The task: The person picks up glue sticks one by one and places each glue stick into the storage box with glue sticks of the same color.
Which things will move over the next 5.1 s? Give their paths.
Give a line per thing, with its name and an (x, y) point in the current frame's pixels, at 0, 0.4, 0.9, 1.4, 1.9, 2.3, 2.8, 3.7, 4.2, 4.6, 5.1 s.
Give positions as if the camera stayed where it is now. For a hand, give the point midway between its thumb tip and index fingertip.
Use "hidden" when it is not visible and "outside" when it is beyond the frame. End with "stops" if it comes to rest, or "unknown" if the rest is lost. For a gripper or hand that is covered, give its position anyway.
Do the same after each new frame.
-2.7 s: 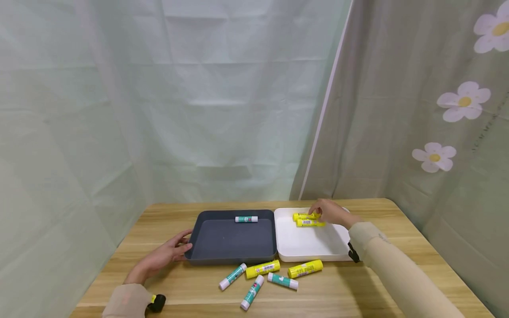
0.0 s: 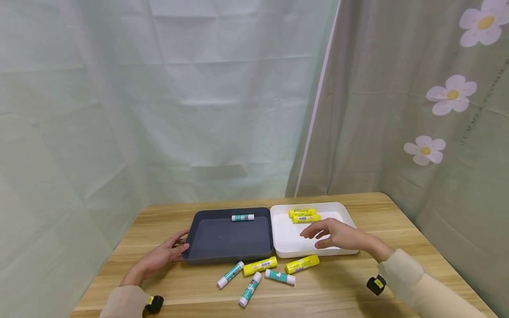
green and white glue stick: (280, 277) (280, 277) (280, 277) (280, 277) (280, 277) (280, 277) (280, 277) (279, 277) (281, 288) stops
right hand: (300, 242) (299, 247) (297, 253) (298, 257) (293, 262) (289, 267) (281, 269) (271, 277) (272, 284) (272, 291) (272, 289)

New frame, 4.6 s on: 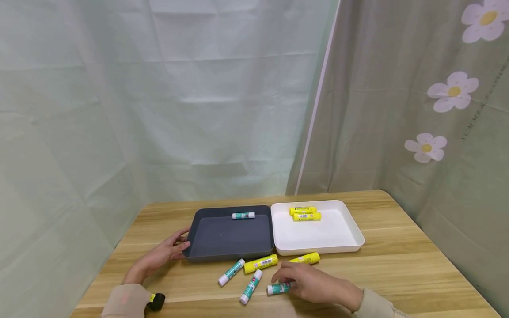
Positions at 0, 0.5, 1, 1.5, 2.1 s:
green and white glue stick: (282, 288) (283, 284) (286, 261) (285, 235) (273, 223)
right hand: (273, 289) (273, 287) (276, 264) (273, 238) (262, 226)

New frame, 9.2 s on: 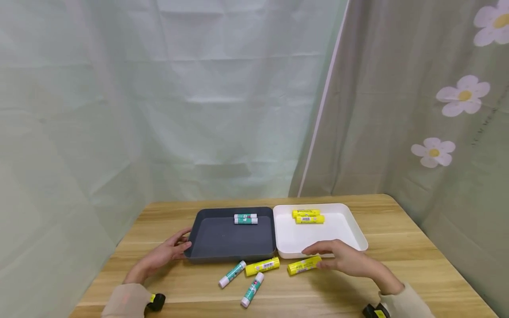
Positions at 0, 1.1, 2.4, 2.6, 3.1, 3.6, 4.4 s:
yellow glue stick: (305, 265) (306, 269) (308, 276) (308, 271) (313, 260) (323, 247) (329, 225)
right hand: (301, 261) (300, 272) (299, 276) (299, 273) (303, 264) (312, 250) (319, 227)

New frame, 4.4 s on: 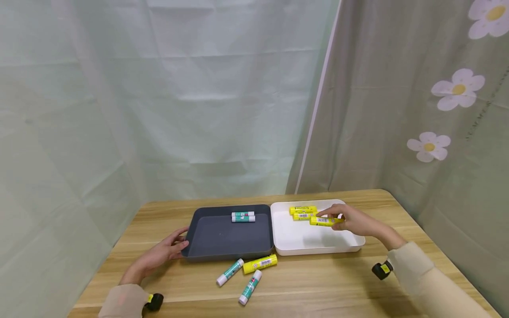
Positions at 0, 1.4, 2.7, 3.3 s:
yellow glue stick: (326, 222) (307, 218) (308, 222) (308, 222)
right hand: (317, 224) (299, 220) (301, 216) (299, 212)

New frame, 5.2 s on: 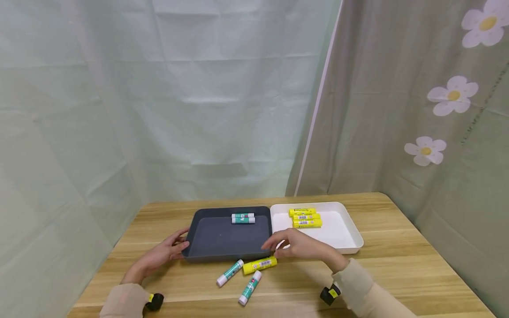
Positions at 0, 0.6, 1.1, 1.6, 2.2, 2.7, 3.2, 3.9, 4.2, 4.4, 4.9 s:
green and white glue stick: (250, 288) (250, 288) (250, 288) (250, 291) (253, 290) (256, 280) (258, 270) (256, 257) (256, 249) (256, 241) (256, 227)
right hand: (260, 254) (249, 267) (242, 283) (242, 293) (243, 293) (245, 284) (248, 274) (245, 260) (244, 250) (245, 243) (245, 230)

